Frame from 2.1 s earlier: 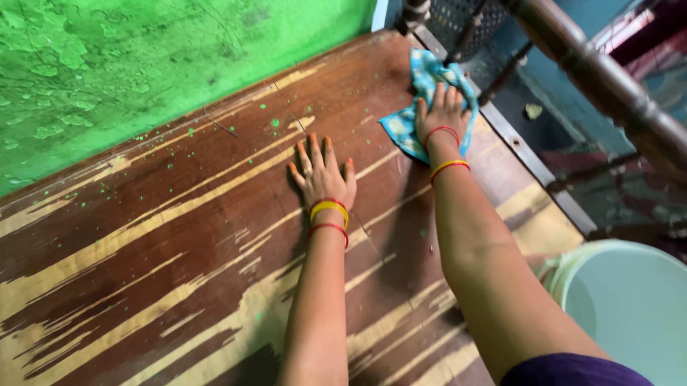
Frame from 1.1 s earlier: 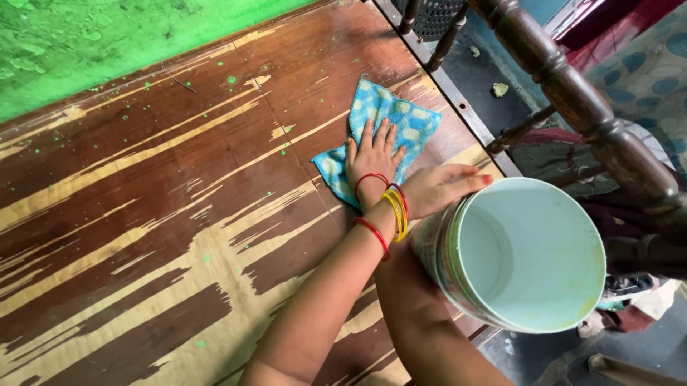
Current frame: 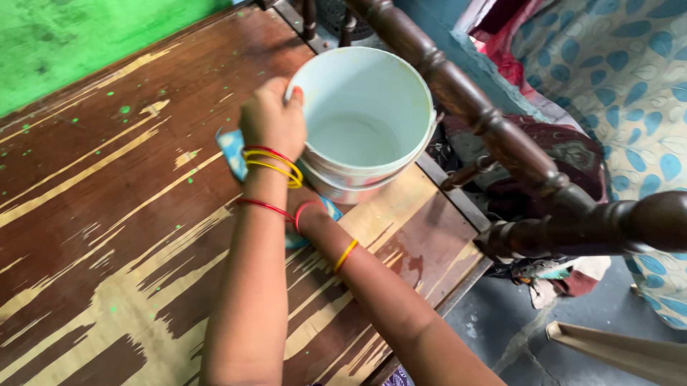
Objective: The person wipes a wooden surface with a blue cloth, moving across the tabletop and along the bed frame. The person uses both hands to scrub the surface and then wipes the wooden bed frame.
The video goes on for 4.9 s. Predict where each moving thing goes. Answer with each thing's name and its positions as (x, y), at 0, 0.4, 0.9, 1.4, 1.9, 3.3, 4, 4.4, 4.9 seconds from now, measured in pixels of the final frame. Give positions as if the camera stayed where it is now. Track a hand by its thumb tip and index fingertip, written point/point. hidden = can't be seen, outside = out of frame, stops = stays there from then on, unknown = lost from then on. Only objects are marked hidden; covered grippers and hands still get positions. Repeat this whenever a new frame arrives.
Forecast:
blue and white cloth: (281, 193) (328, 170) (330, 112) (336, 115) (314, 165) (324, 159) (345, 75) (373, 115) (351, 84)
white plastic bucket with pink label: (360, 127) (277, 65) (219, 48) (219, 57) stops
left hand: (301, 86)/(296, 92) (205, 25)/(199, 24) (144, 19)/(143, 22) (215, 79)/(186, 68) (256, 148)/(239, 130) (272, 164)/(243, 138) (309, 169)/(282, 136) (314, 147)/(274, 131) (332, 143)/(309, 112)
right hand: (273, 201)/(272, 172) (307, 163)/(320, 135) (301, 98)/(313, 71) (306, 101)/(321, 76) (305, 188)/(286, 168) (300, 172)/(293, 139) (316, 64)/(334, 41) (349, 127)/(360, 97) (317, 83)/(333, 50)

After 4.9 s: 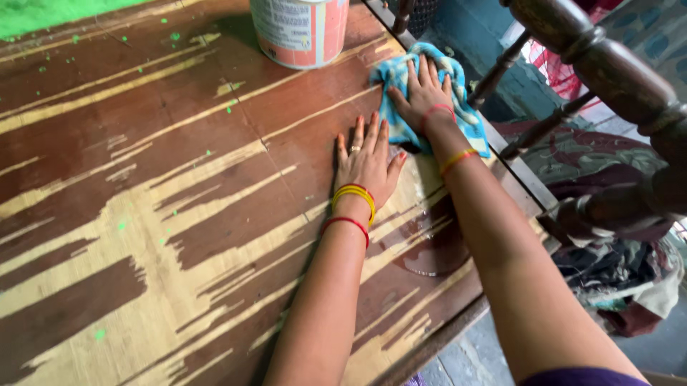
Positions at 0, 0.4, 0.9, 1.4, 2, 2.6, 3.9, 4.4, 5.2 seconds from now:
blue and white cloth: (427, 96) (413, 83) (439, 123) (407, 155) (256, 220) (206, 201) (282, 220) (446, 188) (481, 243)
left hand: (403, 156)/(383, 118) (402, 160)/(380, 124) (399, 159)/(376, 123) (370, 153)/(343, 126) (225, 250)/(193, 224) (197, 238)/(147, 223) (248, 238)/(205, 222) (393, 249)/(350, 213) (383, 251)/(343, 225)
right hand: (390, 90)/(413, 58) (386, 62)/(410, 37) (416, 136)/(435, 104) (352, 197)/(358, 146) (232, 243)/(223, 198) (179, 251)/(148, 218) (266, 272)/(254, 231) (431, 185)/(448, 153) (431, 245)/(460, 216)

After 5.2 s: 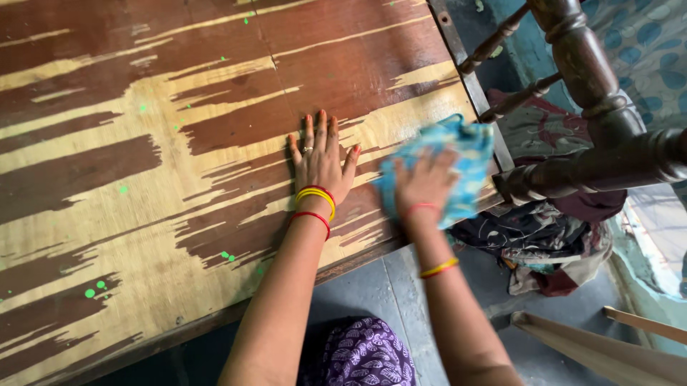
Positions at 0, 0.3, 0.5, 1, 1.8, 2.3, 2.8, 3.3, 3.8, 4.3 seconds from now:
blue and white cloth: (440, 172) (388, 157) (437, 139) (441, 101) outside outside outside outside outside outside
left hand: (358, 147)/(331, 116) (351, 143)/(329, 115) (352, 144)/(328, 115) (350, 146)/(326, 114) (393, 100)/(364, 66) (402, 90)/(379, 53) outside outside outside outside
right hand: (399, 162)/(432, 146) (359, 170)/(376, 132) (418, 126)/(448, 103) (422, 89)/(445, 74) outside outside outside (533, 4)/(549, 6) outside outside

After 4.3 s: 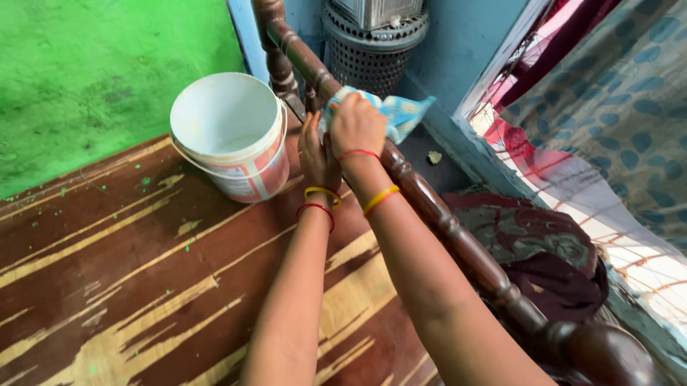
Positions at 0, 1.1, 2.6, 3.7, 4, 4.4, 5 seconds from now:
blue and white cloth: (384, 114) (284, 27) (414, 235) (435, 228) (425, 254) (467, 251) (460, 286)
left hand: (330, 131)/(316, 111) (341, 131)/(346, 124) (432, 174)/(426, 174) (455, 240)/(445, 209) (502, 311)/(507, 286) (476, 263)/(478, 243) (443, 289)/(428, 275)
right hand: (336, 103)/(353, 107) (283, 57)/(251, 11) (421, 214)/(436, 195) (547, 285)/(574, 259) (581, 356)/(555, 297) (514, 306)/(528, 266) (502, 289)/(521, 281)

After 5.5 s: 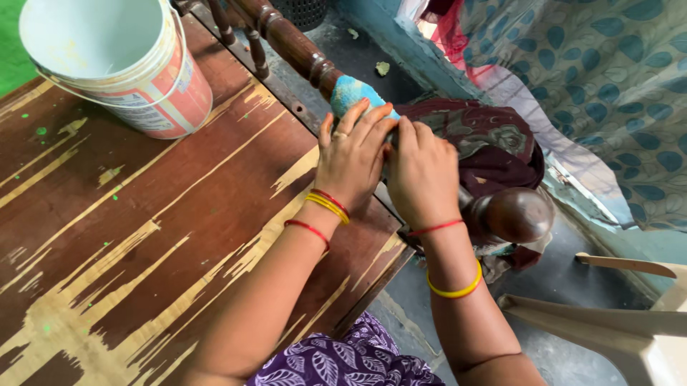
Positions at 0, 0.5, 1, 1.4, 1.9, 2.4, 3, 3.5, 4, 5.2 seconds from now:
blue and white cloth: (361, 105) (369, 102) (408, 33) (450, 57) (477, 153) (556, 66) (558, 39) (549, 47) (534, 92) (658, 130)
left hand: (387, 142)/(392, 118) (404, 138)/(406, 116) (440, 65)/(446, 36) (478, 108)/(487, 72) (486, 174)/(493, 149) (586, 111)/(590, 58) (544, 39)/(538, 1) (500, 96)/(474, 12) (525, 106)/(509, 6) (361, 99)/(356, 64)
right hand: (385, 145)/(401, 111) (404, 162)/(413, 121) (448, 88)/(459, 45) (479, 127)/(485, 100) (496, 185)/(509, 176) (551, 126)/(591, 93) (576, 64)/(602, 21) (545, 83)/(623, 49) (483, 154)/(522, 139) (621, 82)/(635, 53)

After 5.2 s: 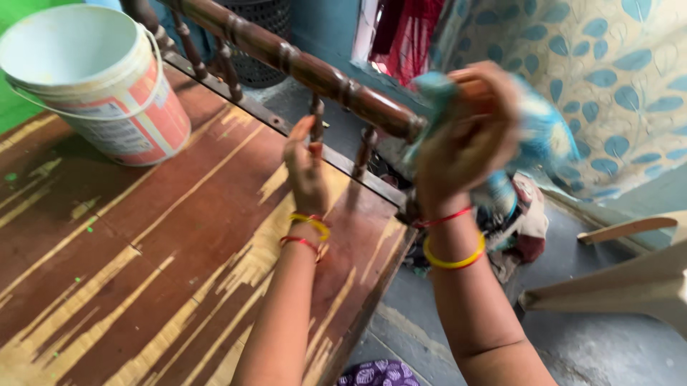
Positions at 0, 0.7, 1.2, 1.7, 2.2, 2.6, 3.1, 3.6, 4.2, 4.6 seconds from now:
blue and white cloth: (505, 123) (285, 146) (266, 129) (250, 122) (213, 97) (223, 100) (242, 114) (245, 111) (259, 137) (294, 155)
left hand: (316, 142)/(310, 117) (253, 156)/(238, 148) (250, 155)/(228, 149) (213, 112)/(188, 105) (190, 108)/(173, 102) (176, 104)/(163, 100) (187, 110)/(174, 106) (191, 109)/(182, 104) (226, 123)/(216, 111) (253, 170)/(236, 149)
right hand: (473, 96)/(474, 78) (243, 147)/(252, 119) (225, 121)/(222, 114) (209, 131)/(202, 116) (178, 106)/(170, 85) (191, 108)/(185, 85) (210, 125)/(230, 103) (210, 119)/(228, 113) (223, 162)/(225, 134) (262, 151)/(276, 138)

